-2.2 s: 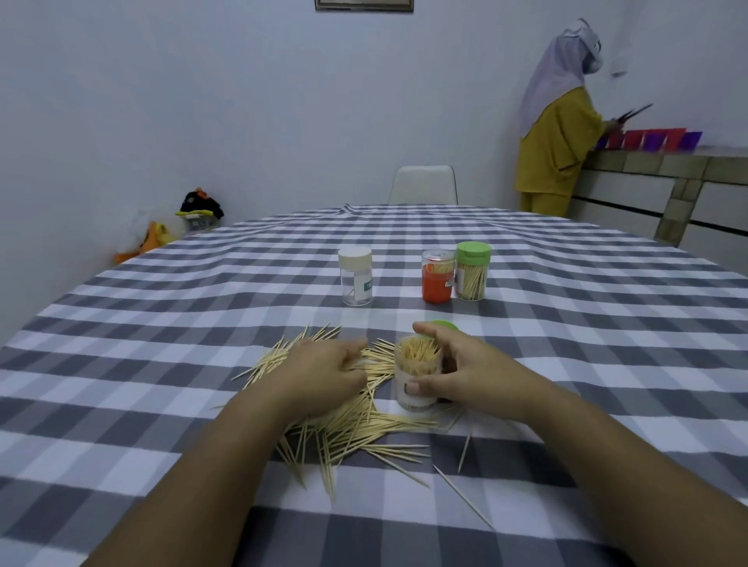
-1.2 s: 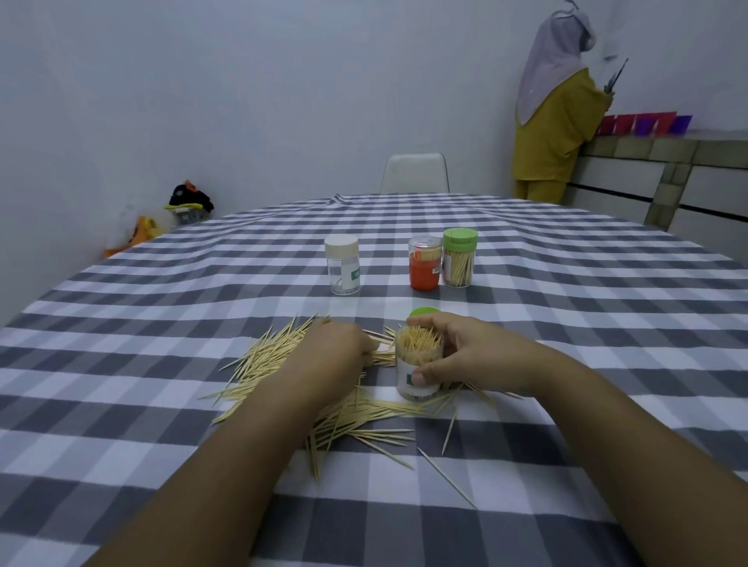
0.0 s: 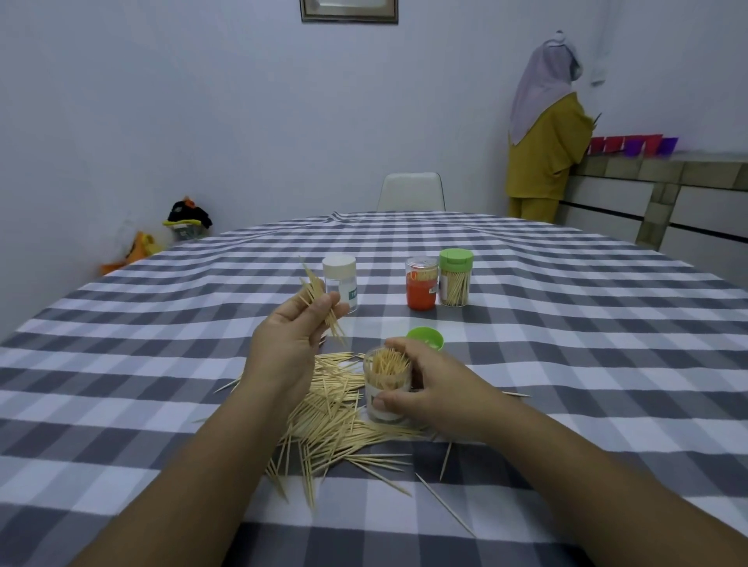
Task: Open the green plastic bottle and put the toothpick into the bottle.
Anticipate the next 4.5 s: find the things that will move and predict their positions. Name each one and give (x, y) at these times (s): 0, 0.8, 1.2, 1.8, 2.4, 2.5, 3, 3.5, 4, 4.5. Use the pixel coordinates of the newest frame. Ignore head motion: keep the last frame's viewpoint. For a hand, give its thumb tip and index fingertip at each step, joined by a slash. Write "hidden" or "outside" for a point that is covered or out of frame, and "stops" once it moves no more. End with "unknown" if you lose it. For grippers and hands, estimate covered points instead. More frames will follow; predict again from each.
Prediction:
bunch of wooden toothpicks: (321, 300) (381, 333) (393, 351) (396, 362) (393, 365) (394, 364) hidden hidden hidden hidden
left hand: (328, 297)/(334, 289) (395, 340)/(400, 330) (397, 340)/(400, 323) (396, 335)/(406, 309) (390, 343)/(399, 340) (389, 342)/(400, 340) (335, 371)/(343, 351) (331, 392)/(341, 349) (338, 391)/(340, 367) (321, 371)/(338, 366)
right hand: (370, 396)/(377, 331) (370, 392)/(372, 341) (375, 385)/(378, 341) (374, 406)/(403, 319) (375, 405)/(366, 355) (376, 402)/(371, 352) stops

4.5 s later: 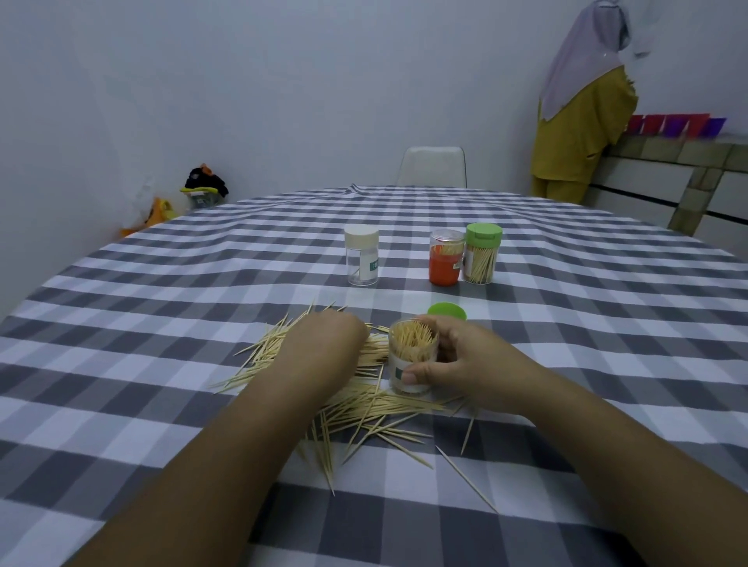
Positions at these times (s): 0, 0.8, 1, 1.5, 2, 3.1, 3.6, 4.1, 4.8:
bunch of wooden toothpicks: hidden (345, 294) (340, 270) (367, 270) (403, 306) (402, 323) (406, 327) (411, 326) hidden
left hand: (341, 340)/(357, 336) (348, 283)/(357, 272) (342, 268)/(352, 257) (366, 264)/(378, 249) (409, 307)/(419, 298) (425, 356)/(430, 331) (435, 352)/(430, 312) (439, 360)/(422, 309) (349, 330)/(368, 299)
right hand: (399, 376)/(394, 324) (387, 369)/(392, 317) (383, 368)/(390, 319) (381, 368)/(385, 325) (388, 364)/(395, 325) (399, 325)/(393, 271) (419, 313)/(399, 300) (431, 300)/(410, 293) (401, 342)/(416, 279)

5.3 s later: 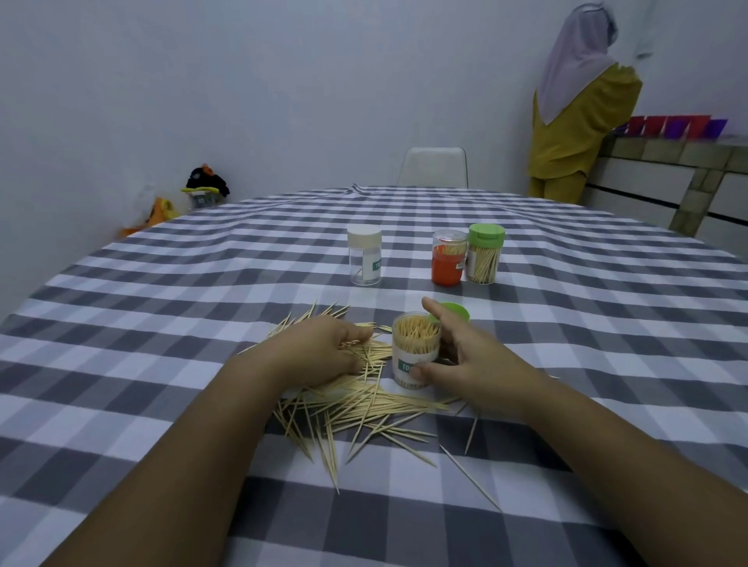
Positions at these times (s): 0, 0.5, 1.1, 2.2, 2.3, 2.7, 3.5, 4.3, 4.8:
bunch of wooden toothpicks: hidden hidden hidden (348, 267) (354, 264) (386, 281) (418, 320) (415, 329) (412, 325)
left hand: (364, 360)/(377, 325) (367, 348)/(381, 327) (359, 329)/(380, 319) (345, 254)/(355, 243) (349, 251)/(361, 241) (388, 273)/(401, 264) (418, 307)/(419, 296) (438, 355)/(437, 334) (440, 354)/(437, 326)
right hand: (410, 367)/(417, 291) (409, 366)/(416, 291) (409, 367)/(416, 294) (394, 365)/(410, 292) (393, 364)/(409, 291) (394, 363)/(410, 291) (404, 352)/(420, 289) (431, 337)/(398, 285) (416, 327)/(398, 296)

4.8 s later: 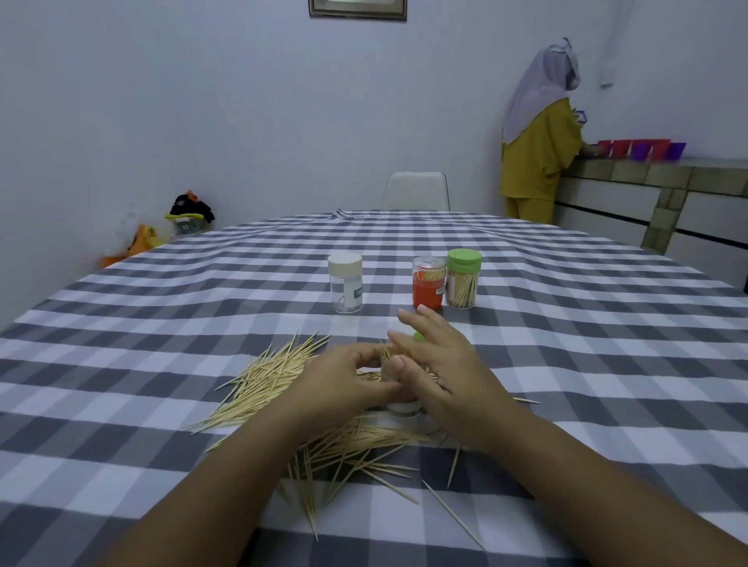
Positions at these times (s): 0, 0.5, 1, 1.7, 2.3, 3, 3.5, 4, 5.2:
open clear toothpick bottle: (401, 385) (403, 387) (406, 381) (398, 378) (397, 379) (394, 381) (389, 382) (386, 384) (397, 380)
bunch of wooden toothpicks: hidden hidden hidden hidden hidden (337, 306) (347, 302) (360, 308) (389, 347)
left hand: (419, 384)/(417, 355) (409, 385)/(411, 364) (422, 394)/(403, 333) (364, 383)/(361, 346) (351, 374)/(355, 371) (340, 308)/(352, 307) (348, 291)/(361, 283) (360, 296)/(370, 288) (411, 377)/(397, 324)
right hand: (395, 357)/(378, 326) (389, 360)/(365, 327) (409, 333)/(393, 336) (385, 384)/(399, 317) (381, 386)/(398, 318) (379, 387)/(394, 320) (375, 389)/(391, 322) (372, 390)/(387, 321) (400, 363)/(392, 299)

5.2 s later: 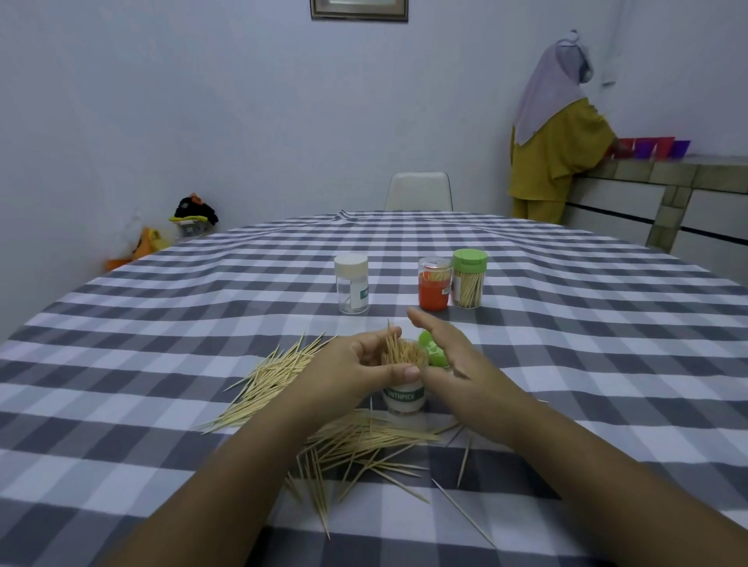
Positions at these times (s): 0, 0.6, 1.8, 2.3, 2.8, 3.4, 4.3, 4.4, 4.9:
left hand: (419, 377)/(404, 324) (419, 380)/(416, 341) (413, 391)/(419, 349) (362, 383)/(370, 334) (323, 370)/(338, 340) (330, 367)/(341, 357) (337, 314)/(349, 314) (330, 306)/(342, 303) (326, 299)/(340, 296)
right hand: (408, 363)/(399, 300) (411, 348)/(376, 331) (415, 349)/(377, 347) (398, 392)/(402, 325) (389, 395)/(391, 334) stops

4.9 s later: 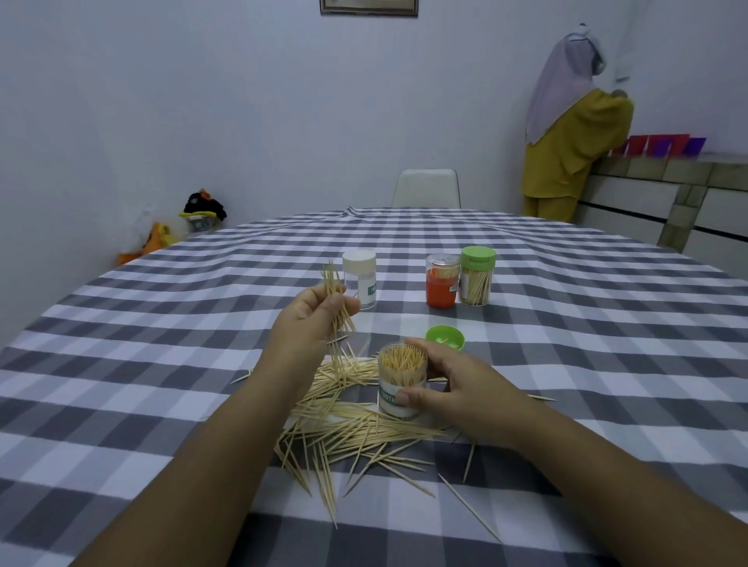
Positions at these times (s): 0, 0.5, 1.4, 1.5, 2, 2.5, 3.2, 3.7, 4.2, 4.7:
bunch of wooden toothpicks: (335, 304) (370, 300) (409, 342) (407, 342) hidden hidden hidden hidden hidden hidden
left hand: (335, 294)/(349, 292) (369, 293)/(383, 280) (412, 335)/(409, 315) (417, 364)/(414, 332) (420, 378)/(428, 357) (429, 383)/(431, 357) (418, 390)/(429, 347) (347, 355)/(363, 336) (345, 382)/(357, 348) (348, 375)/(345, 369)
right hand: (394, 391)/(394, 333) (391, 390)/(388, 344) (396, 384)/(397, 334) (398, 385)/(401, 327) (403, 352)/(386, 310) (403, 354)/(383, 334) (414, 335)/(398, 314) (403, 397)/(405, 325) stops

